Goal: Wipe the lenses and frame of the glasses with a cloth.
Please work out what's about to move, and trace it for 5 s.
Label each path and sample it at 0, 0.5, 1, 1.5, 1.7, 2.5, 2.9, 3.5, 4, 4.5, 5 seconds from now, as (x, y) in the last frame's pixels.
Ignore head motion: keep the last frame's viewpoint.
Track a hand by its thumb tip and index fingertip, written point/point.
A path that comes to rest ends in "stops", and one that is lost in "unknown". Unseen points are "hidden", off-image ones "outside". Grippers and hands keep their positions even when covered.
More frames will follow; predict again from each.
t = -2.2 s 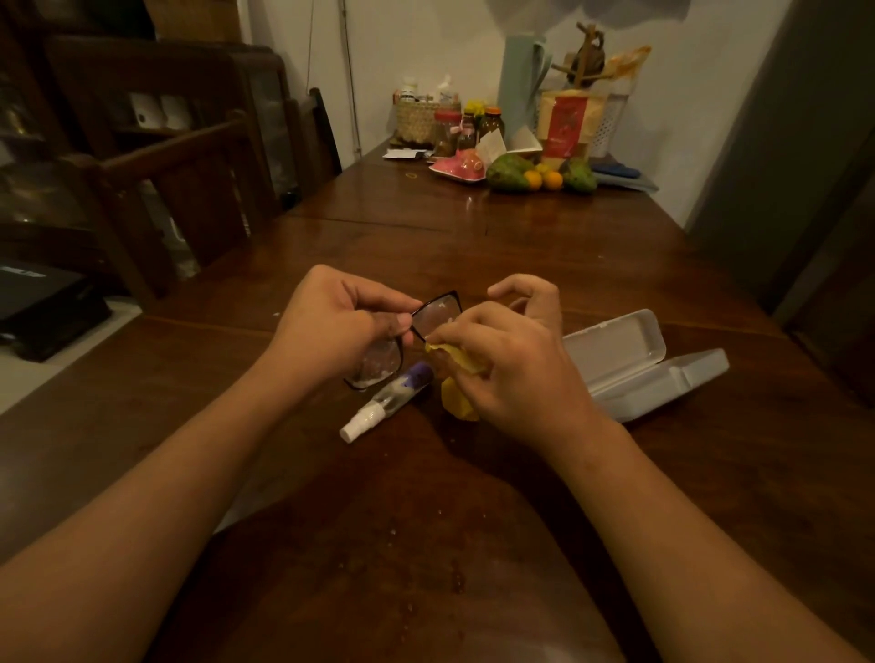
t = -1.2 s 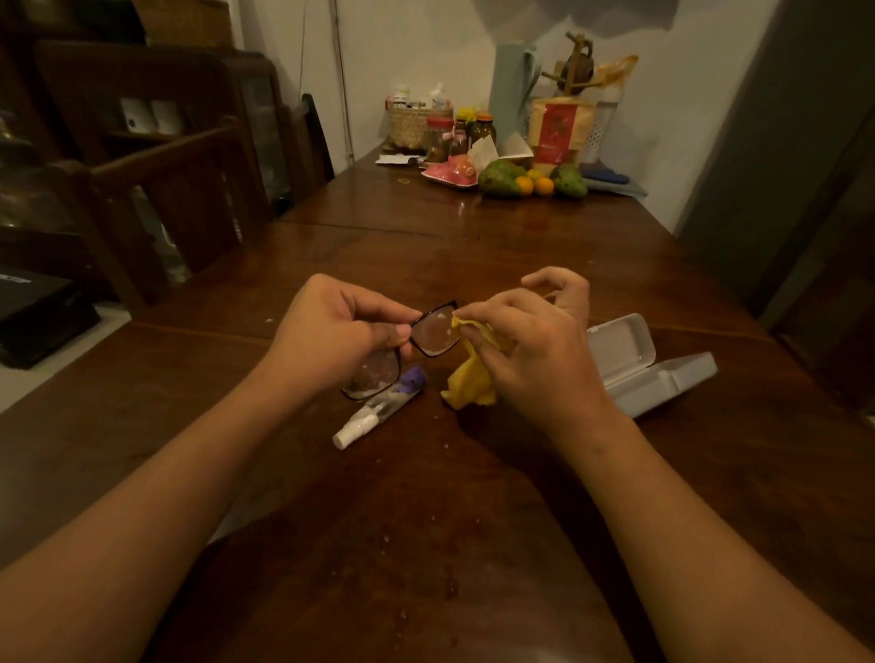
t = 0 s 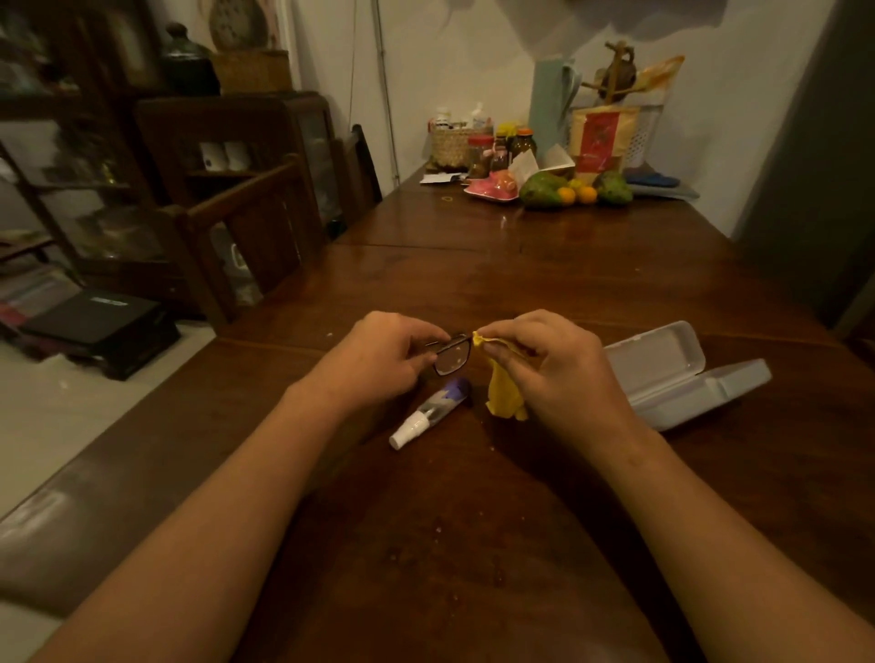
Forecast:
black-framed glasses: (437, 355) (423, 366) (429, 365) (444, 271) (453, 255) (470, 307) (468, 311) (467, 314) (477, 308) stops
yellow cleaning cloth: (503, 385) (497, 395) (493, 398) (484, 372) (475, 353) (488, 358) (479, 374) (487, 379) (512, 383) (504, 372) (501, 351)
left hand: (433, 354)/(451, 334) (377, 405)/(408, 351) (390, 385)/(400, 365) (378, 293)/(393, 268) (375, 271)/(394, 247) (410, 316)/(431, 292) (407, 314)/(432, 288) (416, 313)/(436, 297) (413, 305)/(422, 273) (416, 305)/(429, 277) (418, 310)/(435, 278)
right hand: (491, 348)/(481, 328) (480, 354)/(469, 333) (477, 360)/(465, 341) (479, 326)/(469, 296) (471, 312)/(465, 279) (473, 321)/(471, 294) (475, 346)/(457, 319) (490, 339)/(466, 314) (508, 347)/(483, 329) (504, 351)/(479, 327) (507, 330)/(490, 309)

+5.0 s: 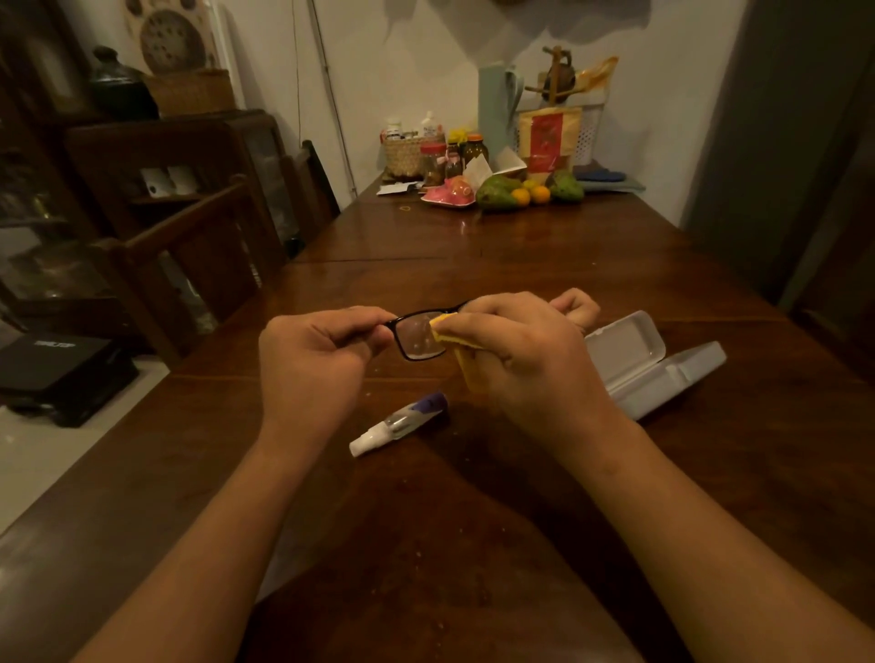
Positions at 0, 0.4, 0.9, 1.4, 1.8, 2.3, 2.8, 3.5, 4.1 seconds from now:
black-framed glasses: (437, 323) (430, 333) (422, 337) (432, 330) (435, 321) (440, 318) (433, 320) (422, 339) (410, 370)
yellow cleaning cloth: (465, 361) (462, 382) (455, 371) (463, 377) (449, 395) (445, 385) (445, 378) (453, 381) (451, 406)
left hand: (376, 327)/(389, 294) (380, 332)/(398, 303) (380, 333)/(396, 305) (382, 330)/(396, 302) (382, 328)/(390, 299) (378, 326)/(394, 304) (379, 327)/(393, 304) (387, 337)/(403, 311) (383, 339)/(407, 327)
right hand: (469, 338)/(449, 319) (465, 338)/(450, 310) (451, 341)/(437, 318) (468, 341)/(446, 319) (451, 355)/(430, 334) (448, 353)/(426, 325) (449, 353)/(423, 341) (448, 332)/(441, 310) (458, 372)/(428, 358)

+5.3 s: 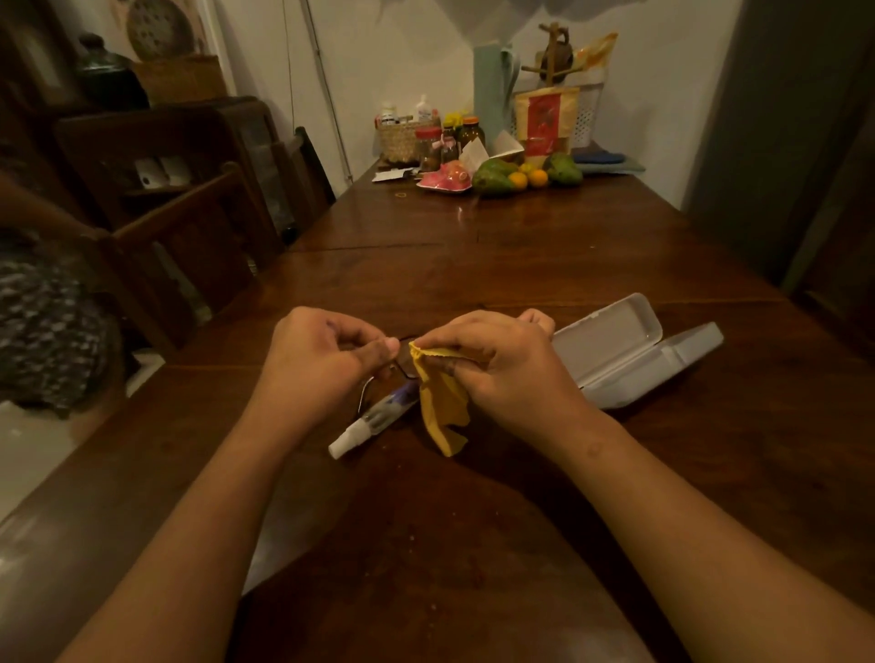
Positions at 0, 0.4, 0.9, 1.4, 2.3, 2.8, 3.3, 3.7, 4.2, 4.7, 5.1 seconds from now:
black-framed glasses: (402, 358) (427, 343) (424, 348) (422, 350) (435, 339) (440, 336) (438, 336) (440, 338) (425, 346) (436, 338) (432, 341)
yellow cleaning cloth: (440, 401) (460, 378) (461, 382) (459, 384) (466, 382) (470, 379) (468, 374) (467, 378) stops
left hand: (392, 336)/(393, 354) (409, 333)/(410, 343) (413, 337)/(412, 341) (413, 338)/(409, 337) (415, 339)/(411, 338) (415, 337)/(412, 336) stops
right hand: (438, 356)/(417, 344) (458, 334)/(441, 318) (465, 344)/(436, 328) (464, 343)/(434, 331) (470, 343)/(441, 334) (476, 339)/(449, 326) (469, 335)/(444, 323) (475, 342)/(443, 331) stops

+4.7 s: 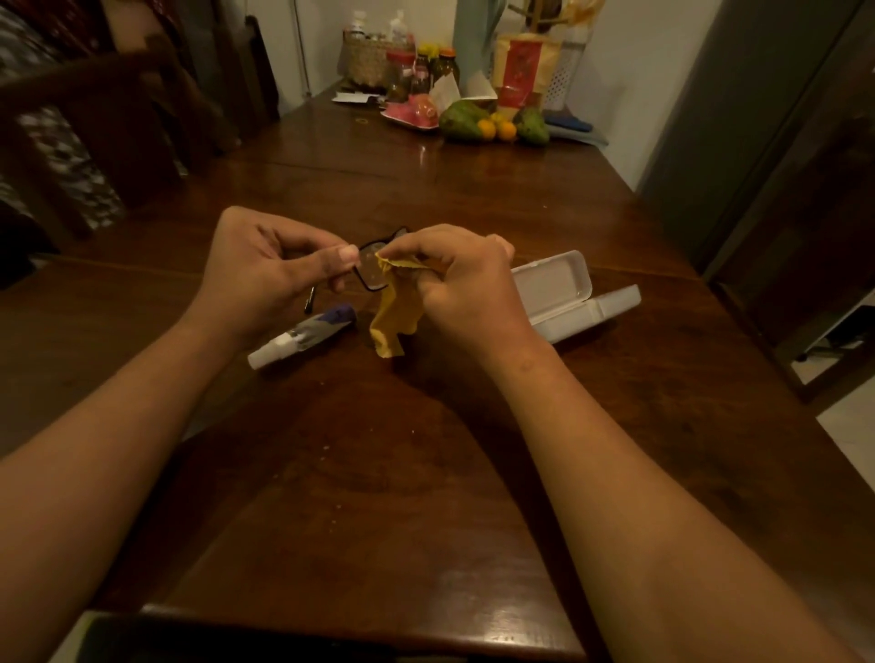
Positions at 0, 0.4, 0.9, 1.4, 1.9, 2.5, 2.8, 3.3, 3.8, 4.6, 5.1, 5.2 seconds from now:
black-framed glasses: (375, 256) (370, 259) (376, 259) (371, 257) (378, 245) (374, 277) (376, 280) (380, 286) (365, 258) (366, 238) (388, 261) (388, 263)
yellow cleaning cloth: (396, 305) (396, 304) (401, 306) (398, 304) (395, 311) (416, 302) (417, 298) (414, 292) (421, 254) (412, 280) (413, 302) (416, 302)
left hand: (357, 250)/(356, 249) (356, 247)/(356, 248) (359, 249)/(359, 252) (356, 247)/(356, 250) (346, 242)/(347, 244) (379, 278)/(376, 284) (366, 238)/(361, 250) (320, 241)/(384, 244) (330, 238)/(343, 218) (358, 179)/(349, 168) (369, 222)/(381, 212) (366, 228)/(380, 217)
right hand: (417, 271)/(384, 253) (413, 268)/(378, 248) (422, 267)/(390, 247) (412, 266)/(385, 244) (418, 278)/(381, 260) (427, 258)/(406, 241) (430, 252)/(409, 232) (426, 249)/(406, 225) (447, 215)/(431, 182) (420, 238)/(413, 212) (411, 253)/(407, 237) (412, 251)/(408, 234)

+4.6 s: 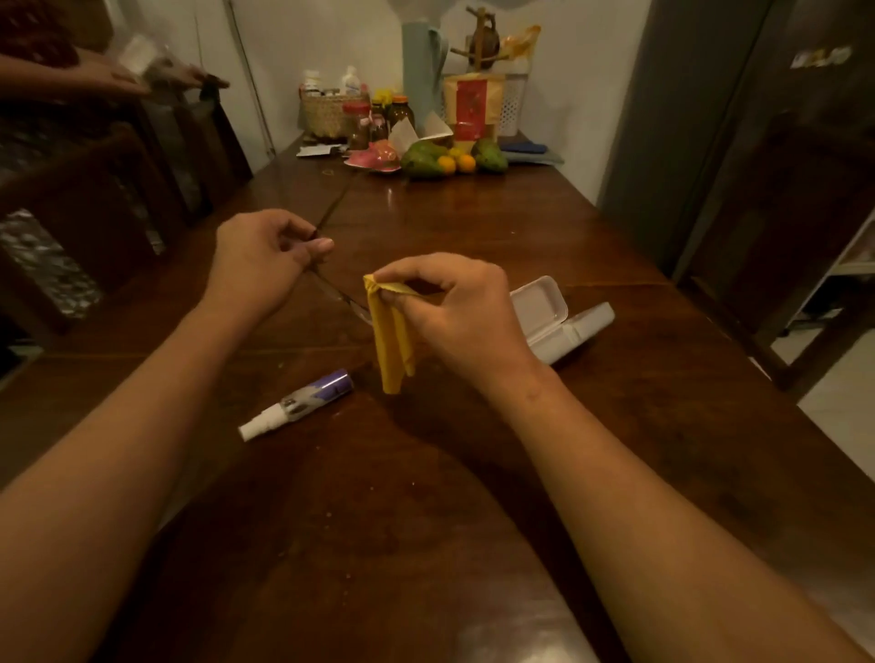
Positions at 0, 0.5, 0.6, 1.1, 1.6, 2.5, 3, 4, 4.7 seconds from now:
black-framed glasses: (342, 294) (366, 317) (366, 320) (341, 327) (345, 319) (348, 324) (346, 320) (359, 331) (340, 329)
yellow cleaning cloth: (391, 334) (395, 353) (398, 353) (380, 360) (379, 351) (380, 355) (384, 365) (396, 354) (372, 357)
left hand: (327, 241)/(317, 232) (342, 283)/(353, 272) (340, 289)/(352, 278) (332, 294)/(343, 280) (334, 288)/(343, 276) (339, 295)/(350, 280) (329, 290)/(346, 280) (328, 286)/(341, 278) (324, 284)/(339, 275)
right hand: (393, 292)/(382, 270) (387, 307)/(380, 292) (387, 305)/(381, 289) (367, 342)/(347, 311) (357, 321)/(351, 293) (374, 328)/(360, 301) (375, 335)/(351, 332) (383, 323)/(366, 302) (358, 338)/(342, 317)

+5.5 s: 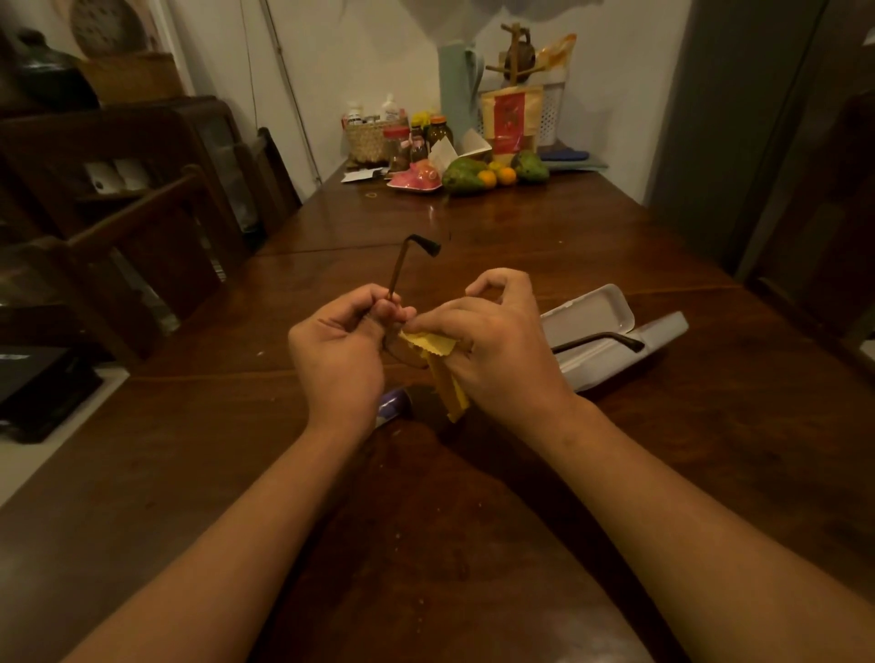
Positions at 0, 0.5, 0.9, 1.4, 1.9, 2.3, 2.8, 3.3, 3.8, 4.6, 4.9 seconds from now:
black-framed glasses: (403, 347) (404, 351) (401, 350) (404, 350) (381, 319) (398, 325) (394, 324) (403, 326) (405, 337) (403, 335) (399, 333)
yellow cleaning cloth: (442, 369) (439, 372) (444, 375) (444, 378) (438, 364) (445, 360) (447, 371) (457, 370) (457, 381) stops
left hand: (383, 303)/(399, 292) (380, 304)/(393, 297) (378, 304)/(392, 292) (379, 304)/(392, 297) (307, 278)/(316, 269) (327, 283)/(336, 271) (323, 282)/(334, 270) (331, 285)/(344, 273) (338, 287)/(349, 282) (331, 284)/(345, 278) (325, 282)/(342, 277)
right hand: (421, 336)/(413, 316) (416, 345)/(404, 326) (428, 347)/(412, 334) (437, 347)/(411, 340) (432, 336)/(414, 315) (443, 349)/(418, 321) (438, 352)/(424, 343) (463, 354)/(427, 323) (462, 372)/(423, 358) (447, 355)/(413, 347) (454, 360)/(418, 358)

